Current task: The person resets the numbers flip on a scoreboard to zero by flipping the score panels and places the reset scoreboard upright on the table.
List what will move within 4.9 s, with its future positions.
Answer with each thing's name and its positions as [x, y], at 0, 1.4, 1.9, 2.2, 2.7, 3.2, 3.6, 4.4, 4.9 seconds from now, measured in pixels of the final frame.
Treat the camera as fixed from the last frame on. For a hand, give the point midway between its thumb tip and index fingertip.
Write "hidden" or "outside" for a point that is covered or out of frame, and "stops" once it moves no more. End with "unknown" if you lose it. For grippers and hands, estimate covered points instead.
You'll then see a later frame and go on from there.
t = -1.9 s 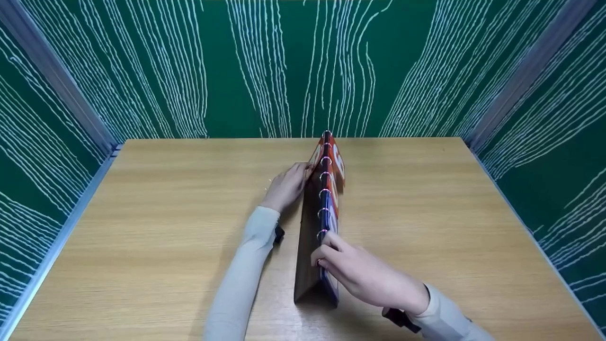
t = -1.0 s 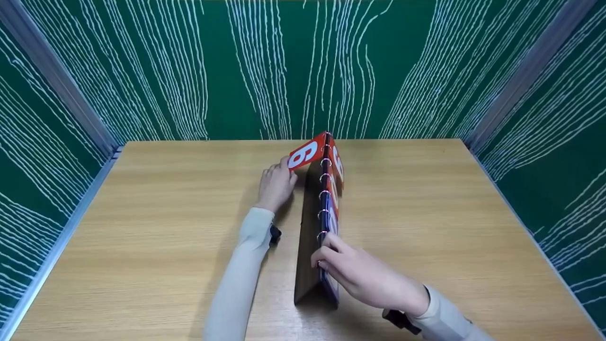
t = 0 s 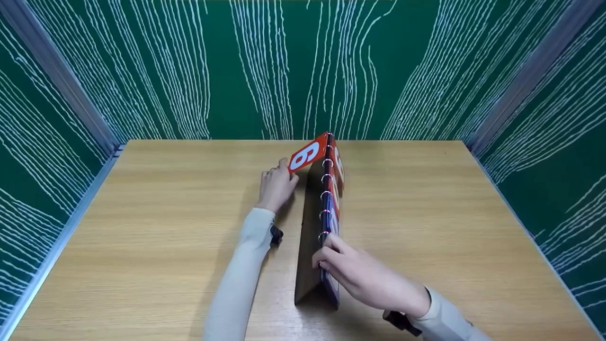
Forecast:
left hand: [303, 165] [315, 175] [319, 174] [321, 177] [320, 175] [322, 175] [322, 177] [314, 168] [308, 168]

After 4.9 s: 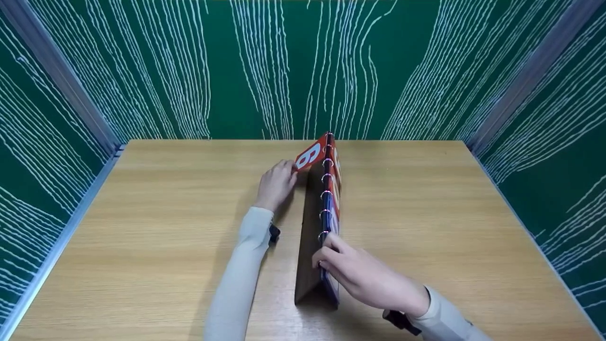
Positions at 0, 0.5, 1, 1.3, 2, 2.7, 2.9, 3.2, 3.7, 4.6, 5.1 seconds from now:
red number flip card: [311, 154] [305, 152] [306, 154] [306, 154] [306, 153] [300, 145] [299, 143] [300, 137] [306, 126] [342, 110] [356, 121]
left hand: [308, 167] [302, 165] [303, 165] [303, 165] [301, 164] [285, 152] [286, 148] [287, 139] [297, 126] [350, 135] [352, 146]

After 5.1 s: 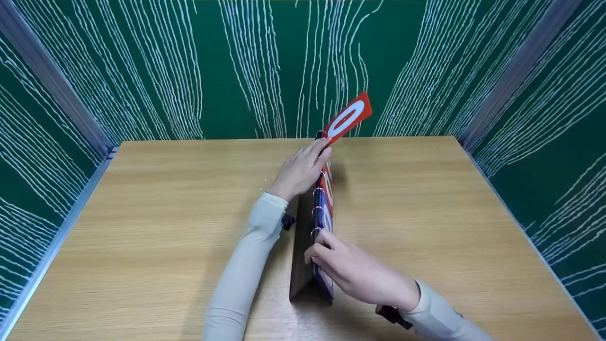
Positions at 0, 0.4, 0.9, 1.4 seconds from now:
red number flip card: [347, 118] [330, 160] stops

